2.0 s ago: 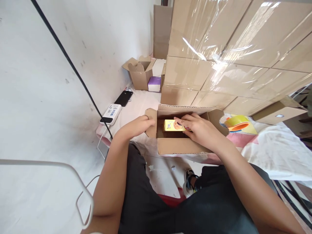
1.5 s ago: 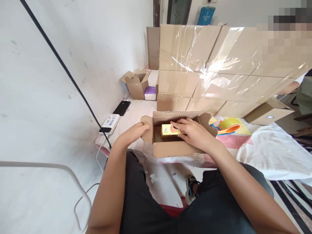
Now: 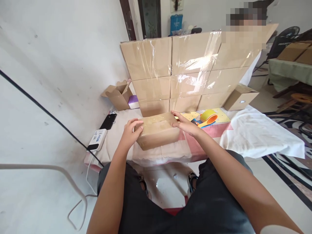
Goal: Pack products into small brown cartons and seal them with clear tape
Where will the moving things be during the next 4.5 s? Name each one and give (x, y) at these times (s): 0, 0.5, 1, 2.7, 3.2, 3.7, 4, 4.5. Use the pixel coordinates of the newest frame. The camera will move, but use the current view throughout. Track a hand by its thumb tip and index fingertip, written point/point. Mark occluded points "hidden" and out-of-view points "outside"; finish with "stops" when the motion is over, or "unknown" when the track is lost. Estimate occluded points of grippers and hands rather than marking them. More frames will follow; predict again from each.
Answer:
orange and blue tape dispenser with roll: (206, 118) (206, 118) (206, 118) (206, 118) (205, 119) (202, 124) (199, 127) (204, 145)
left hand: (142, 127)/(144, 123) (142, 128)/(146, 125) (144, 127)/(147, 126) (154, 134)/(149, 126) (154, 133)/(152, 124) (161, 134)/(161, 128) (179, 148)/(182, 148) (196, 164)/(197, 158)
right hand: (172, 124)/(170, 111) (172, 125)/(171, 110) (172, 124)/(170, 111) (176, 117)/(177, 111) (215, 112)/(215, 115) unknown

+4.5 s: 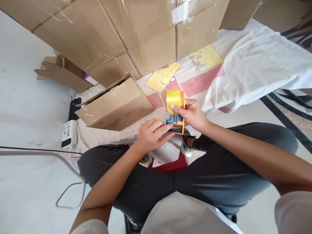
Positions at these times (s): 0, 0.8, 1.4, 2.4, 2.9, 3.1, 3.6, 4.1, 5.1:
orange and blue tape dispenser with roll: (175, 110) (177, 114) (177, 114) (175, 115) (175, 116) (173, 116) (172, 116) (171, 115) (168, 114)
left hand: (171, 133)/(172, 127) (175, 137)/(177, 132) (171, 134)/(174, 136) (171, 134)/(166, 131) (168, 135)/(168, 132) (166, 134)/(167, 134) (164, 132)/(168, 132) (161, 130)/(164, 129) (155, 127)/(159, 124)
right hand: (170, 107)/(172, 111) (170, 108)/(175, 116) (172, 105)/(177, 115) (177, 102)/(178, 116) (176, 103)/(177, 116) (175, 103)/(176, 116) (174, 101)/(175, 115) (173, 99)/(175, 113) (171, 97)/(174, 111)

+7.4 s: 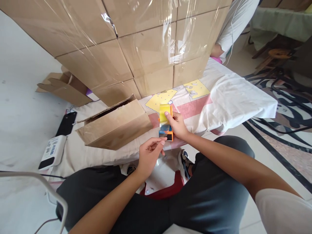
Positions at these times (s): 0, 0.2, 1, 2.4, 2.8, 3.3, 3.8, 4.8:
left hand: (164, 141)/(163, 142) (163, 140)/(155, 142) (165, 128)/(166, 132) (169, 145)/(166, 155) (168, 147)/(166, 156) (169, 147)/(165, 157) (168, 145)/(163, 156) (164, 142)/(159, 152)
right hand: (166, 112)/(169, 122) (164, 113)/(169, 122) (168, 112)/(170, 123) (167, 113)/(164, 113) (167, 112)/(166, 113) (167, 113)/(165, 112) (167, 113)/(165, 112) (174, 99)/(161, 109)

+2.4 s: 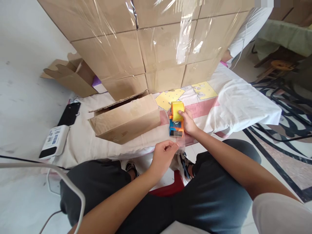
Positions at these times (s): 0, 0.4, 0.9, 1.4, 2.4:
left hand: (181, 143)/(176, 153) (178, 144)/(175, 153) (178, 145)/(174, 155) (176, 143)/(171, 153) (175, 139)/(169, 149)
right hand: (178, 111)/(174, 111) (178, 110)/(175, 111) (178, 111)/(175, 110) (177, 111)/(175, 110) (190, 97)/(173, 106)

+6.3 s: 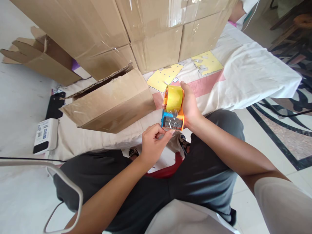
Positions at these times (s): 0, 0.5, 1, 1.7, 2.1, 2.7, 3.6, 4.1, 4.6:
orange and blue tape dispenser with roll: (174, 107) (172, 108) (174, 107) (173, 107) (173, 106) (176, 106) (178, 107) (177, 109) (181, 104)
left hand: (171, 130)/(162, 139) (173, 131)/(162, 139) (175, 131)/(164, 139) (176, 134)/(164, 141) (178, 132)/(164, 141) (170, 129)/(163, 141) (169, 129)/(169, 139) (169, 128)/(166, 141) (171, 131)/(169, 140)
right hand: (187, 75)/(168, 92) (186, 77)/(170, 93) (188, 75)/(170, 93) (186, 78)/(168, 95) (188, 77)/(170, 92) (189, 77)/(172, 93) (192, 74)/(176, 87) (192, 75)/(174, 94) (193, 76)/(178, 87)

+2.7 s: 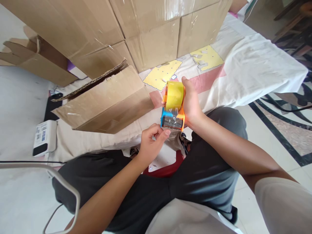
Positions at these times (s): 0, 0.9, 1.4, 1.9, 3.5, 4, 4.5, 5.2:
orange and blue tape dispenser with roll: (174, 105) (176, 105) (175, 107) (179, 102) (187, 89) (182, 95) (178, 100) (177, 105)
left hand: (168, 129)/(161, 141) (167, 129)/(168, 139) (167, 128)/(164, 141) (169, 131)/(168, 140) (168, 129)/(168, 139) (169, 127)/(158, 140) (169, 126)/(159, 139) (165, 126)/(163, 138)
right hand: (187, 73)/(170, 91) (190, 70)/(173, 85) (190, 71)/(172, 92) (191, 72)/(176, 85) (208, 60)/(190, 82) unknown

